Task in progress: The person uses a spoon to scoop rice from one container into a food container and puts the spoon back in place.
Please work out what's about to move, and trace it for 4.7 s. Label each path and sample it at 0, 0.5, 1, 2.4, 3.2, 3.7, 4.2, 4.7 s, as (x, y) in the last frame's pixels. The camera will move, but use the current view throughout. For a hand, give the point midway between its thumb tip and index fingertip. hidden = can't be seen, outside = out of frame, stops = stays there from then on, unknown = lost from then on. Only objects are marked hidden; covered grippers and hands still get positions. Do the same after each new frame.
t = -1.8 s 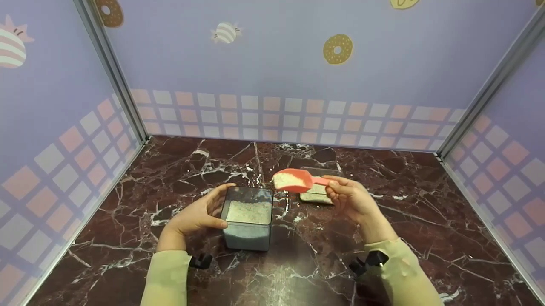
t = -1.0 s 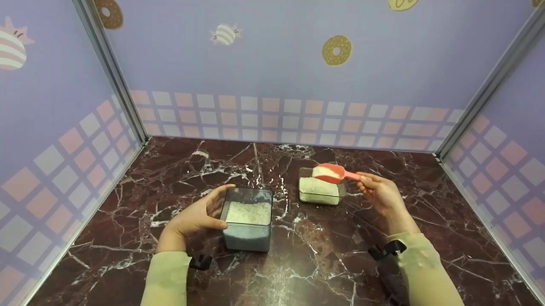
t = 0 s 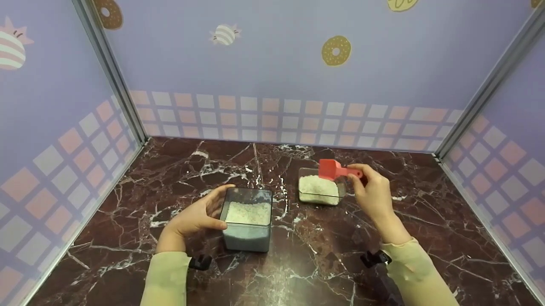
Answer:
red plastic scoop: (335, 170) (284, 179) (257, 200) (254, 210) (250, 207) (253, 205) (256, 203) (269, 192)
right hand: (345, 167) (303, 175) (264, 194) (260, 201) (266, 197) (274, 196) (279, 196) (292, 187)

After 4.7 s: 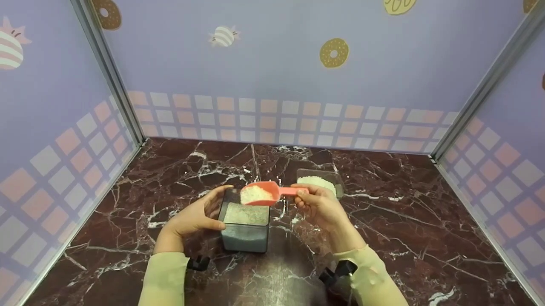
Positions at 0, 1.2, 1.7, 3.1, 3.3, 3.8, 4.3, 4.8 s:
red plastic scoop: (267, 193) (343, 177) (349, 175) (253, 207) (250, 209) (247, 211) (245, 212) (248, 207)
right hand: (291, 187) (361, 172) (360, 169) (260, 197) (257, 201) (254, 204) (261, 201) (269, 198)

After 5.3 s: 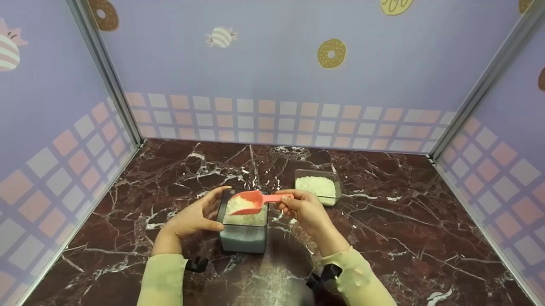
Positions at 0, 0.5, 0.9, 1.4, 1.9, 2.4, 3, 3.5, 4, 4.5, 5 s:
red plastic scoop: (253, 202) (266, 190) (287, 176) (323, 169) (331, 176) (330, 169) (270, 193) (264, 202) (257, 211) (252, 210) (247, 210)
right hand: (275, 193) (290, 183) (313, 174) (344, 168) (343, 171) (344, 166) (288, 182) (251, 199) (261, 200) stops

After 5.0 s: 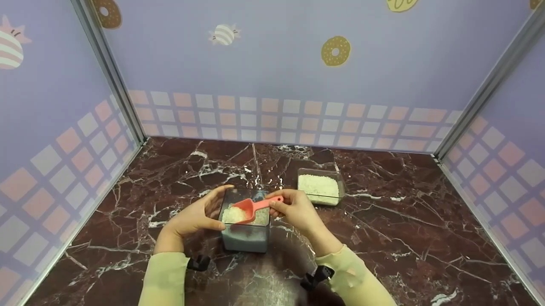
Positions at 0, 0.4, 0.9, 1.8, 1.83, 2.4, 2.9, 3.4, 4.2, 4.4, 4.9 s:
red plastic scoop: (249, 209) (250, 208) (255, 204) (318, 168) (320, 167) (348, 177) (352, 174) (305, 175) (254, 212) (251, 212) (246, 211)
right hand: (264, 198) (271, 197) (276, 195) (340, 169) (342, 169) (362, 171) (365, 168) (329, 171) (260, 201) (257, 202) (255, 202)

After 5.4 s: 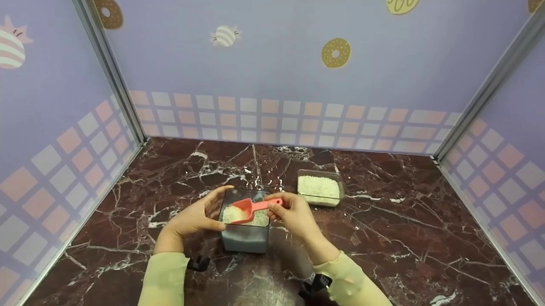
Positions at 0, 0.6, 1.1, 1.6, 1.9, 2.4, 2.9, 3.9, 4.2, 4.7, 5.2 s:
red plastic scoop: (246, 210) (249, 206) (257, 202) (268, 192) (300, 172) (333, 176) (338, 175) (301, 172) (264, 202) (252, 210) (246, 214)
right hand: (264, 199) (271, 198) (278, 195) (289, 187) (323, 173) (348, 171) (352, 171) (325, 171) (279, 196) (255, 203) (251, 204)

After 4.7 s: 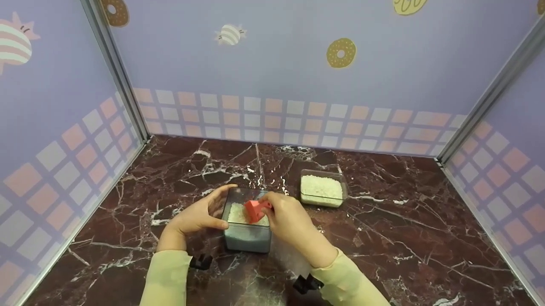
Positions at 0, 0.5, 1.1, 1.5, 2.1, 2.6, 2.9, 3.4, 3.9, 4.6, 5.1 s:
red plastic scoop: (255, 209) (249, 213) (249, 211) (252, 208) (260, 201) (270, 192) (306, 171) (345, 179) (356, 175) (292, 183) (257, 202)
right hand: (259, 202) (255, 203) (265, 199) (272, 198) (281, 194) (293, 186) (331, 171) (359, 172) (368, 169) (317, 177) (260, 194)

